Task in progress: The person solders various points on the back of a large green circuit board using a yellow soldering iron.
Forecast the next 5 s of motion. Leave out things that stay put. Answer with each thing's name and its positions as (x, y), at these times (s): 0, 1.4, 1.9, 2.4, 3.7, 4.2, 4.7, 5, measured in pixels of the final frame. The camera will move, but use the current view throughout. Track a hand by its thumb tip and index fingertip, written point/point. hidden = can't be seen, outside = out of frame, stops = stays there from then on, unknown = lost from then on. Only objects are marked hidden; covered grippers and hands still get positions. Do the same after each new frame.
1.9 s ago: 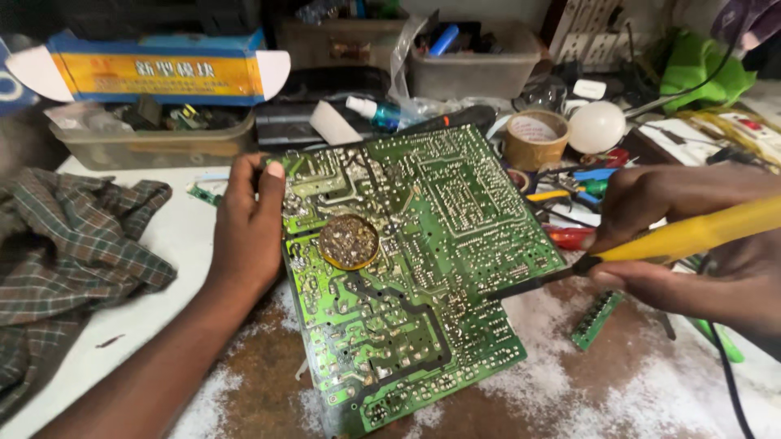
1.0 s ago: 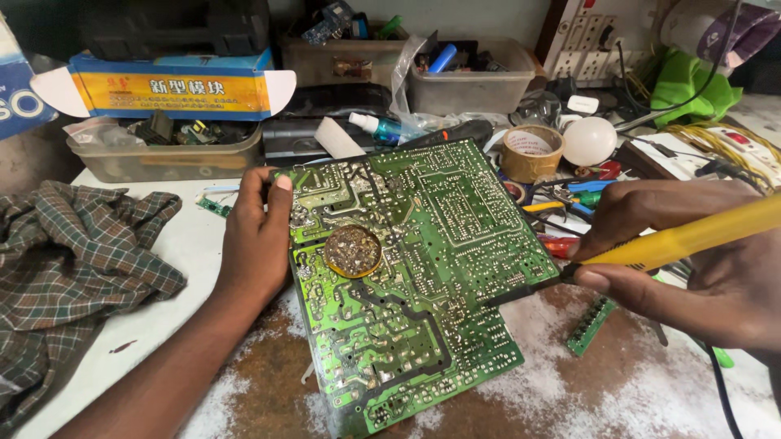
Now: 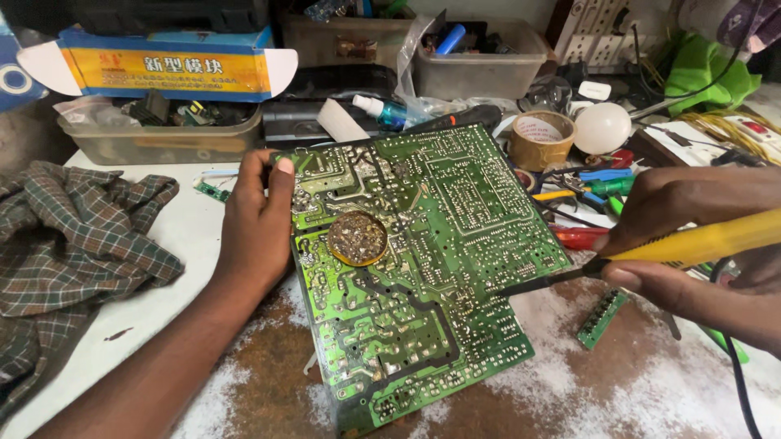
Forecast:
large green circuit board: (412, 265) (415, 268) (412, 266) (418, 266) (437, 254) (437, 254) (429, 258) (425, 259)
yellow soldering iron: (665, 250) (656, 249) (652, 235) (646, 224) (655, 204) stops
right hand: (615, 276)/(617, 252) (612, 280)/(614, 252) (605, 269)/(612, 239) (602, 246)/(617, 230) (597, 235)/(613, 222) (597, 235)/(608, 224) (601, 231)/(606, 222) (602, 227)/(608, 215)

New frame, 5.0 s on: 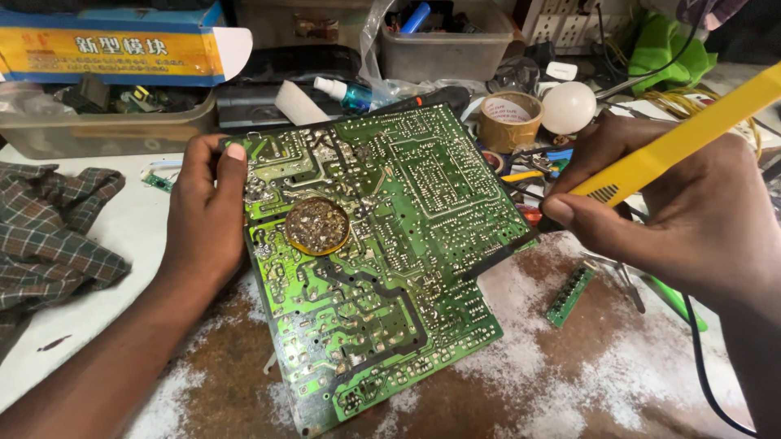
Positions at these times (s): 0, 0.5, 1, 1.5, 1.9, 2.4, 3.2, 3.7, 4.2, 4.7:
yellow soldering iron: (613, 184) (631, 202) (616, 202) (626, 202) (608, 190) (637, 227) (638, 244) (601, 388) (608, 422) outside
left hand: (237, 149)/(239, 157) (237, 148)/(237, 158) (122, 82)/(116, 86) (139, 96)/(124, 86) (144, 101)/(125, 79) unknown
right hand: (559, 210)/(565, 198) (575, 218)/(588, 204) (569, 223)/(579, 213) (576, 221)/(590, 212) (556, 208)/(571, 196) (576, 262)/(584, 241) (584, 269)/(596, 230) (607, 372)/(624, 381) (571, 401)/(599, 388) (580, 404)/(614, 387)

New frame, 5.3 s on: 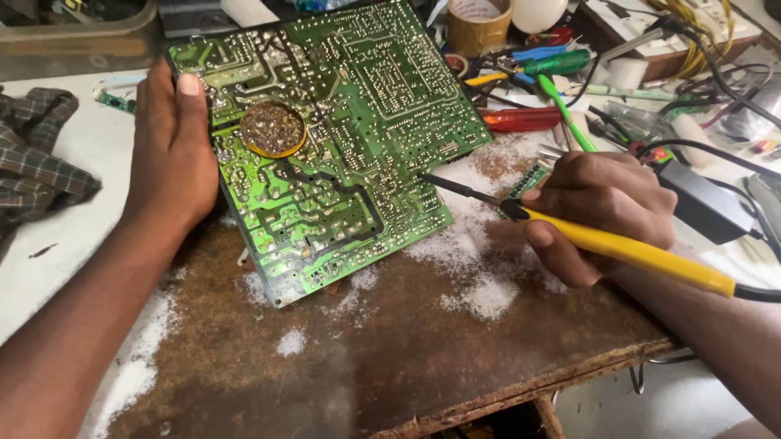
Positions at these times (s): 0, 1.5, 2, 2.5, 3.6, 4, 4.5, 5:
large green circuit board: (330, 146) (333, 154) (333, 156) (330, 154) (339, 160) stops
left hand: (189, 79)/(186, 55) (194, 85)/(177, 56) (194, 83)/(173, 54) (190, 82)/(172, 45) (195, 88)/(195, 62) (199, 89)/(199, 64) stops
right hand: (533, 213)/(543, 198) (547, 208)/(558, 193) (540, 215)/(551, 194) (526, 219)/(541, 199) (533, 230)/(539, 202) (540, 225)/(544, 198) (542, 220)/(545, 189) (549, 216)/(553, 194)

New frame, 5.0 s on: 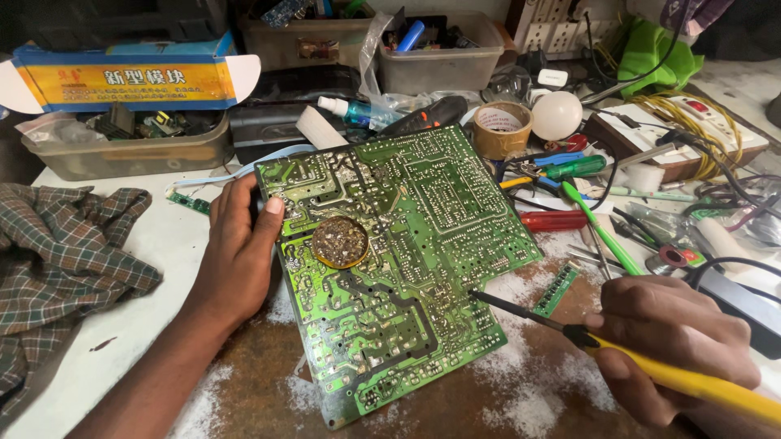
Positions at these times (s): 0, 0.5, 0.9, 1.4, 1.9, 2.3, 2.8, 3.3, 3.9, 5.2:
yellow soldering iron: (637, 362) (644, 336) (644, 333) (645, 326) (647, 328) (647, 319) (644, 331) stops
right hand: (605, 338)/(607, 317) (609, 311)/(617, 303) (610, 308)/(619, 300) (605, 306)/(635, 288) (610, 304)/(639, 286) (615, 302)/(634, 288) (602, 306)/(622, 297) (609, 310)/(627, 297) (609, 313)/(629, 301) (614, 316)/(636, 290)

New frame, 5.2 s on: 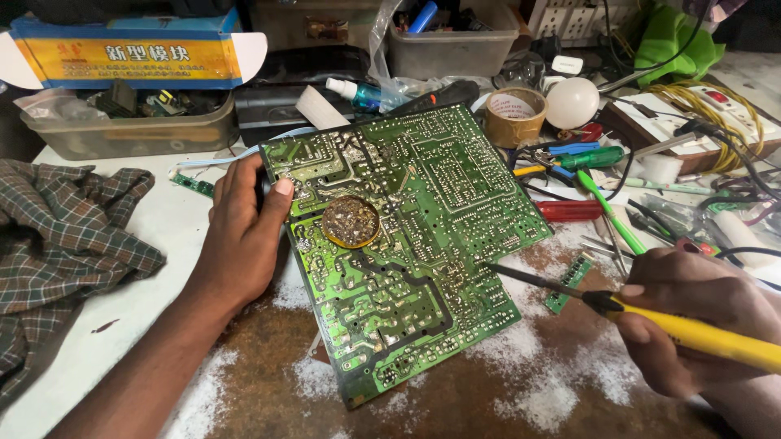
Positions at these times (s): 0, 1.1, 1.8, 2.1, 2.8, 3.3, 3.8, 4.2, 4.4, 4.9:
yellow soldering iron: (661, 324) (653, 332) (628, 227) (564, 169) (620, 182) (600, 184) (610, 172) (516, 187) (478, 214) (469, 232)
left hand: (287, 183)/(279, 161) (287, 184)/(280, 164) (302, 181)/(289, 157) (298, 182)/(284, 154) (293, 182)/(278, 157) (292, 180)/(278, 153) (292, 181)/(274, 152) (294, 180)/(276, 152) (304, 188)/(276, 148) (312, 196)/(276, 150)
right hand: (629, 303)/(654, 277) (614, 307)/(644, 290) (584, 249)/(590, 237) (527, 206)/(534, 200) (554, 200)/(595, 209) (545, 198)/(583, 206) (549, 176)/(576, 187) (475, 203)/(489, 172) (435, 231)/(449, 196) (425, 242)/(445, 213)

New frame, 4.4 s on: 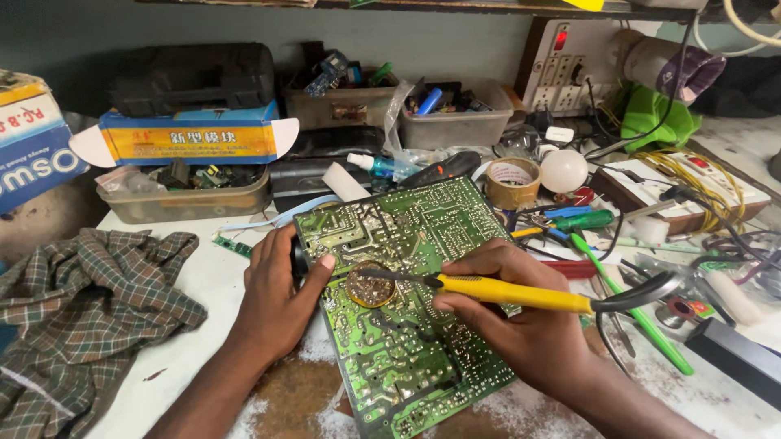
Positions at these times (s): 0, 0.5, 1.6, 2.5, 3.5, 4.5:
yellow soldering iron: (481, 289) (473, 305) (513, 298) (492, 257) stops
small round yellow flux tin: (371, 284) (375, 286) (420, 258) stops
right hand: (444, 303)/(455, 273) (435, 313)/(452, 289) (480, 296)/(490, 289) (479, 253)/(490, 270) (476, 247)/(489, 274) (475, 254)/(490, 271)

